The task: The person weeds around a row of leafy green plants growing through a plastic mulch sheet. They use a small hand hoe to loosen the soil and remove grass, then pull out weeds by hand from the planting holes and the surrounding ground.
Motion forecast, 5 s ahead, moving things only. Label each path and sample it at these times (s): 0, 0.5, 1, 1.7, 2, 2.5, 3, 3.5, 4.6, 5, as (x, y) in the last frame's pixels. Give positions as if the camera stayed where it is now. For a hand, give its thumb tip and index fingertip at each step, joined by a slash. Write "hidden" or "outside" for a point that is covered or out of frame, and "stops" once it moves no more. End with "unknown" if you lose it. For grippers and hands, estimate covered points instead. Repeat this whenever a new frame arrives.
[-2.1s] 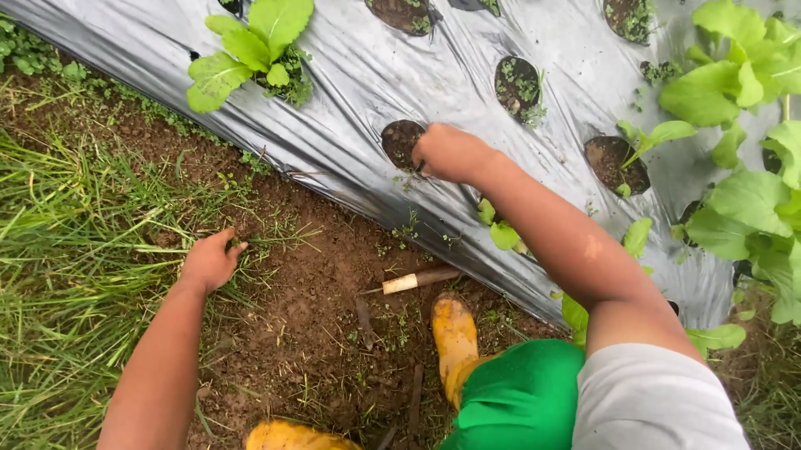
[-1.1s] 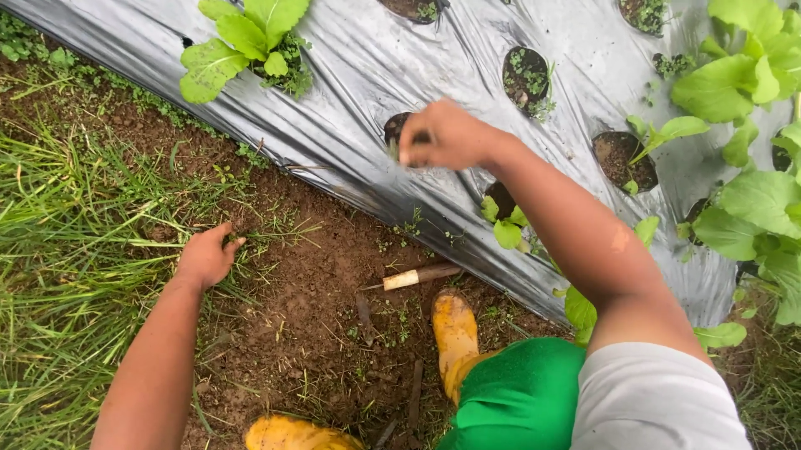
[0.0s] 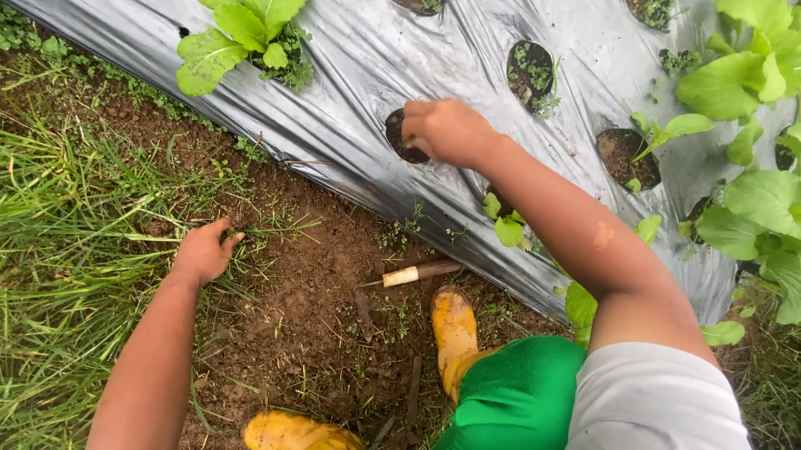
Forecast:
clump of small-leaved weeds: (292, 63) (292, 63) (292, 63) (278, 70) (289, 65) (280, 65) (301, 31) (304, 270) stops
right hand: (410, 146)/(412, 140) (378, 194)/(373, 195) (298, 85)/(289, 28) (296, 93)/(274, 38) (306, 64)/(303, 64) (278, 80)/(280, 55) (253, 35)/(256, 31) (297, 45)/(299, 22) outside (200, 4)/(188, 14)

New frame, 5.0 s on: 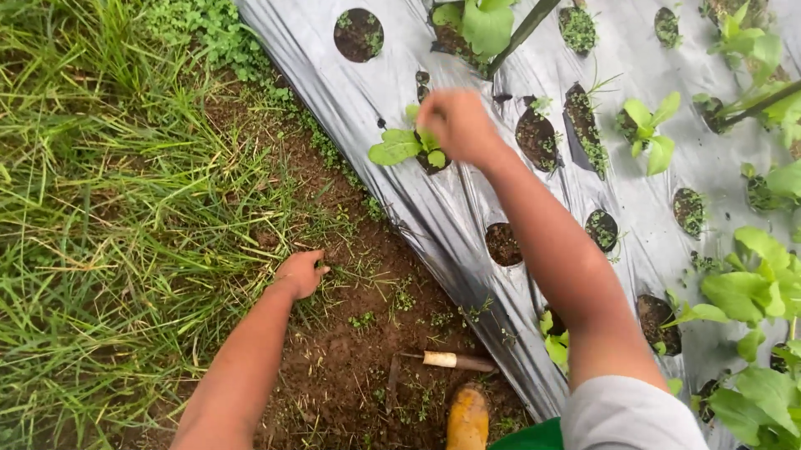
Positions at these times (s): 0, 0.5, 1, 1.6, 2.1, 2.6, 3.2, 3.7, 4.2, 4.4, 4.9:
small hand hoe with wooden handle: (439, 359) (439, 359) (439, 359) (439, 359) (439, 359) (429, 361) (444, 327) (434, 289) (426, 287) (411, 233) (403, 235)
right hand: (430, 121)/(420, 123) (413, 167)/(417, 156) (427, 153)/(423, 159) (404, 143)/(400, 148) (439, 358)/(443, 361) (442, 374)/(440, 355) (446, 354)/(429, 342) (422, 301)/(431, 300) (408, 302)/(419, 297) (393, 244)/(407, 234) (387, 247)/(396, 247)

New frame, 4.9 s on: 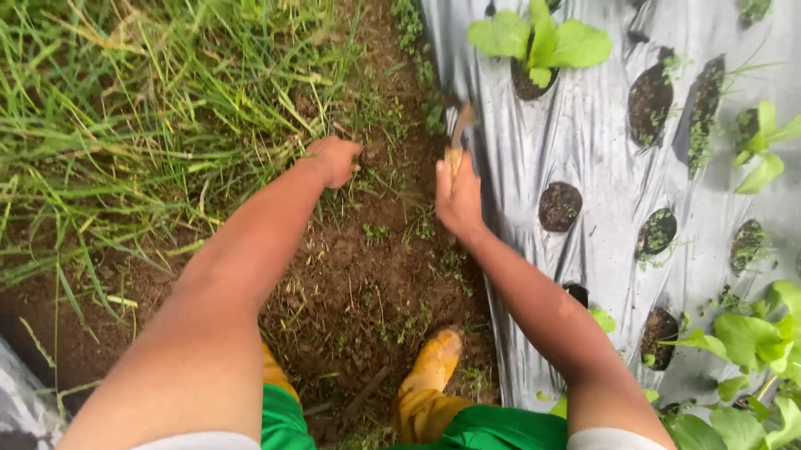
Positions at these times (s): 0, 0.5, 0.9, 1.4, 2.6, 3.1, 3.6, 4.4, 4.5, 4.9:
small hand hoe with wooden handle: (454, 159) (446, 190) (435, 150) (435, 118) (436, 133) (390, 58) (416, 71) (415, 83) (411, 93) (417, 281)
left hand: (359, 172)/(354, 163) (359, 166)/(352, 160) (355, 168)/(352, 157) (356, 170)/(352, 160) (350, 174)/(350, 157) (352, 176)/(349, 162) (347, 172)/(350, 155) (340, 178)/(348, 160) (351, 180)/(347, 157) (358, 168)/(344, 144)
right hand: (437, 163)/(444, 168) (431, 197)/(437, 199) (420, 154)/(429, 157) (422, 120)/(431, 126) (426, 135)/(419, 160) (392, 82)/(387, 102) (418, 83)/(407, 120) (415, 97)/(402, 137) (413, 104)/(402, 148) (423, 294)/(433, 313)

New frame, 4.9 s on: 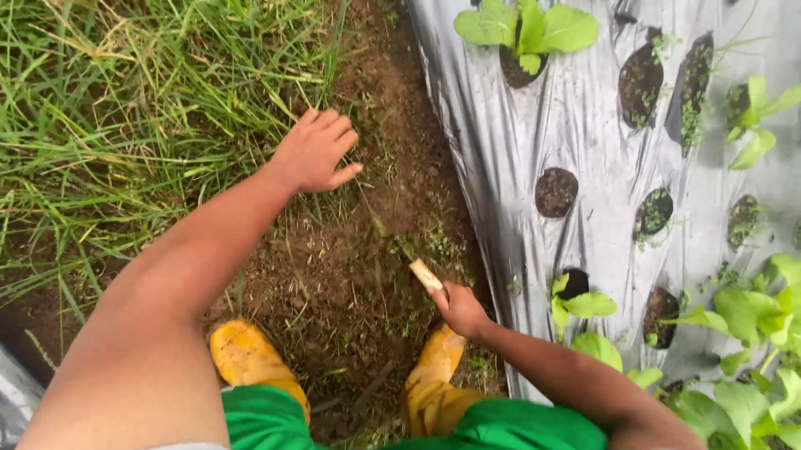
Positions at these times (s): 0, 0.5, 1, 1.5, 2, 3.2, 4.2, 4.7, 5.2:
small hand hoe with wooden handle: (424, 275) (390, 155) (414, 187) (439, 166) (418, 169) (368, 149) (338, 197) (322, 223) (348, 239)
bunch of long grass: hidden hidden hidden hidden hidden (244, 148) (247, 186) (267, 207) (299, 276)
left hand: (361, 166)/(345, 143) (309, 167)/(294, 149) (339, 143)/(293, 141) (355, 188)/(365, 162) (351, 188)/(338, 181) (296, 194)/(268, 158) (283, 207)/(275, 224) (276, 226)/(267, 241) (307, 285)/(288, 299)
right hand: (432, 287)/(442, 306) (394, 178)/(392, 195) (414, 209)/(414, 214) (434, 188)/(431, 194) (421, 190)/(433, 190) (370, 171)/(361, 184) (345, 213)/(341, 239) (329, 237)/(325, 261) (358, 246)/(364, 288)

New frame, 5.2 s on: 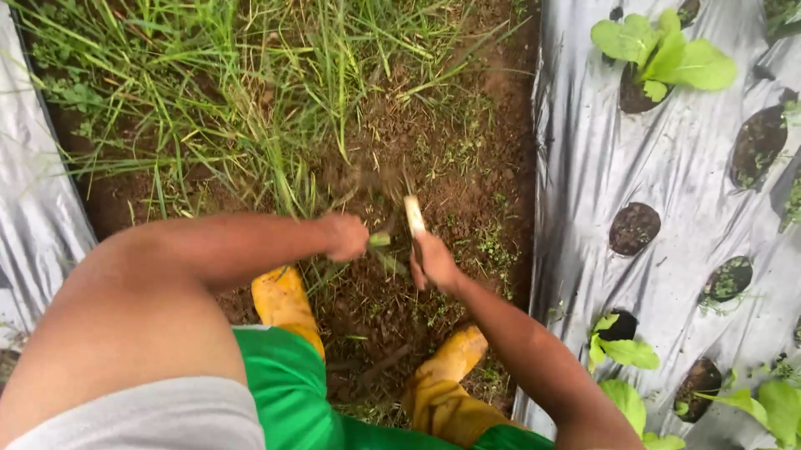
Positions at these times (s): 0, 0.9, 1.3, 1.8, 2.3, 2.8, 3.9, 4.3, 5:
small hand hoe with wooden handle: (414, 216) (521, 234) (556, 202) (524, 231) (479, 148) (422, 157) (402, 158) (477, 123) (371, 161)
bunch of long grass: (357, 238) (388, 202) (426, 307) (378, 250) stops
bunch of long grass: hidden hidden hidden hidden hidden (376, 76) (339, 68) (312, 106) (323, 129)
left hand: (355, 250)/(334, 257) (383, 215)/(377, 218) (461, 323)/(463, 304) (421, 101)/(439, 82) (370, 104)/(361, 114) (396, 99)/(401, 79) (348, 95)/(335, 104) (316, 122)/(304, 130) (315, 143)/(311, 154)
right hand: (422, 226)/(417, 267) (527, 251)/(511, 274) (556, 219)/(533, 250) (523, 244)/(516, 268) (462, 165)/(435, 179) (414, 190)/(396, 196) (410, 180)/(387, 214) (468, 148)/(433, 159) (367, 189)/(367, 199)

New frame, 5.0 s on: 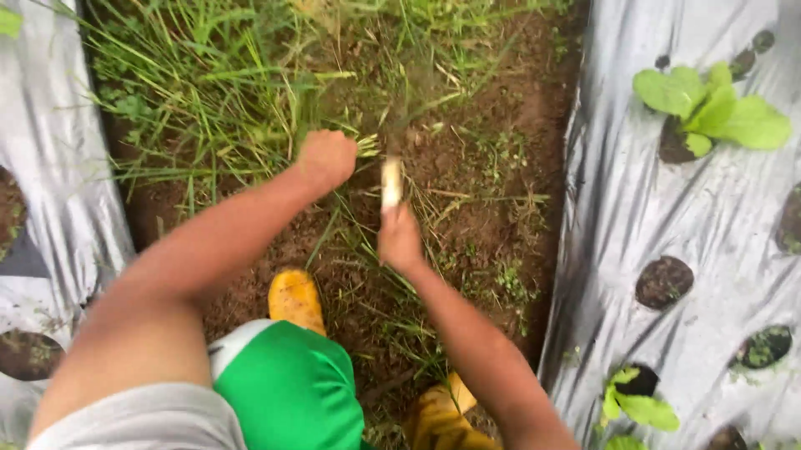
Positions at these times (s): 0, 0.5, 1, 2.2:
small hand hoe with wooden handle: (392, 183) (481, 134) (510, 128) (482, 161)
bunch of long grass: (348, 145) (384, 192) (358, 160) (314, 209)
left hand: (339, 159)/(334, 169) (388, 209)/(368, 191) (346, 166)/(338, 176) (299, 215)/(286, 231)
right hand: (386, 211)/(384, 219) (465, 165)/(442, 172) (496, 159)/(466, 173) (456, 186)/(435, 207)

